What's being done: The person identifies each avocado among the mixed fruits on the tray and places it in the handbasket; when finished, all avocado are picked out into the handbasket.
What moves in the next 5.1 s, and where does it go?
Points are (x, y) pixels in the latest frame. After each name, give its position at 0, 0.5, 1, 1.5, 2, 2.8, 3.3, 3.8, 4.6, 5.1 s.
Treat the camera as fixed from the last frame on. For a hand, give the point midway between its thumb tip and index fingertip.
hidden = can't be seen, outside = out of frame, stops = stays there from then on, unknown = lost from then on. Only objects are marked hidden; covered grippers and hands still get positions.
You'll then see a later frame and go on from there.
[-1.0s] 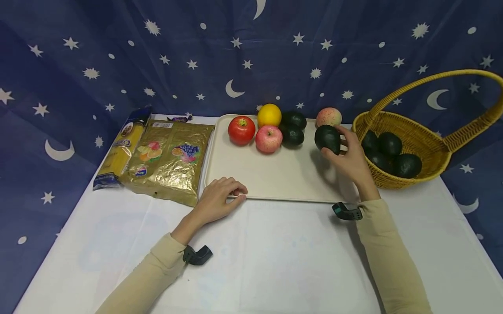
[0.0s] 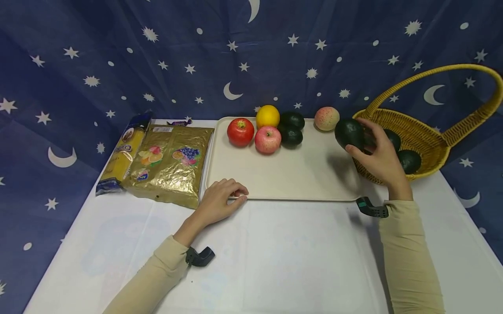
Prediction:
dark green avocado: (350, 134) (361, 131) (377, 129) (388, 128) (404, 128) (423, 131) (423, 133) (423, 134) (417, 136) (413, 141)
right hand: (351, 133) (366, 131) (382, 128) (395, 129) (409, 129) (429, 132) (429, 135) (428, 133) (422, 132) (416, 137)

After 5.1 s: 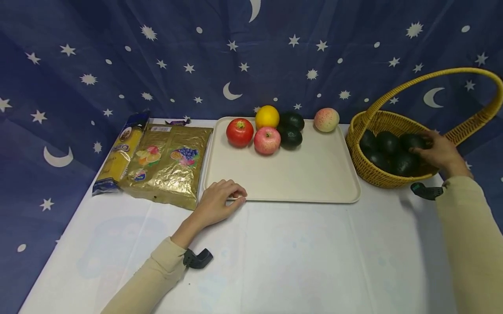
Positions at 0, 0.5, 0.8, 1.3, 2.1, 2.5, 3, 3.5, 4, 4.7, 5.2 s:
right hand: (415, 139) (415, 141) (416, 138) (409, 136) (383, 139) (357, 142) (324, 143) (305, 139) (293, 136) (294, 135) (300, 137)

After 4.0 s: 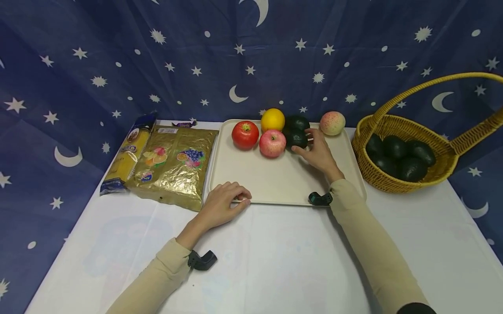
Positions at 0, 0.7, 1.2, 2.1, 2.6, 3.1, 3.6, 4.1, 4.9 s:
dark green avocado: (296, 140) (298, 139) (304, 142) (320, 141) (330, 142) (345, 143) (363, 144) (381, 145) (401, 139)
right hand: (298, 139) (299, 138) (305, 140) (323, 141) (333, 141) (347, 143) (366, 142) (385, 144) (407, 137)

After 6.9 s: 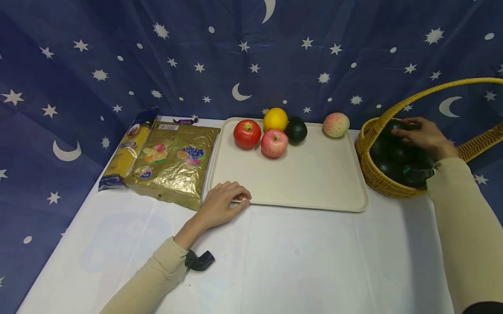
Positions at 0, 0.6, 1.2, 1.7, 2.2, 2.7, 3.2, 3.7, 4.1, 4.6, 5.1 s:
right hand: (397, 124) (395, 130) (403, 130) (397, 130) (386, 136) (379, 138) (344, 139) (318, 136) (306, 129) (300, 126) (302, 126)

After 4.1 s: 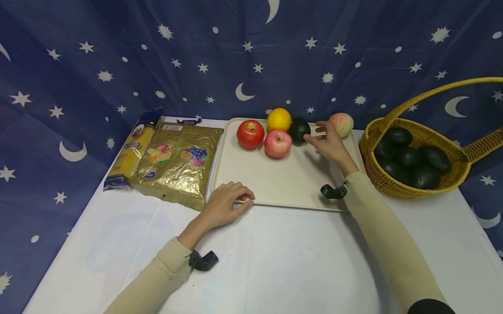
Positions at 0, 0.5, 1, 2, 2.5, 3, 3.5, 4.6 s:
dark green avocado: (299, 131) (300, 130) (305, 131) (319, 135) (326, 139) (335, 144) (349, 148) (414, 164)
right hand: (310, 130) (303, 126) (306, 126) (319, 131) (326, 134) (335, 140) (350, 145) (414, 159)

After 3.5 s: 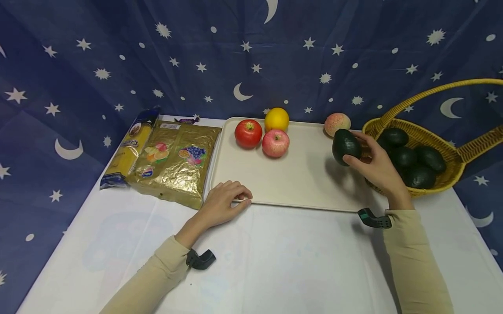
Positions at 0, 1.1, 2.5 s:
dark green avocado: (346, 147) (409, 164) (412, 172)
right hand: (347, 145) (410, 159) (406, 168)

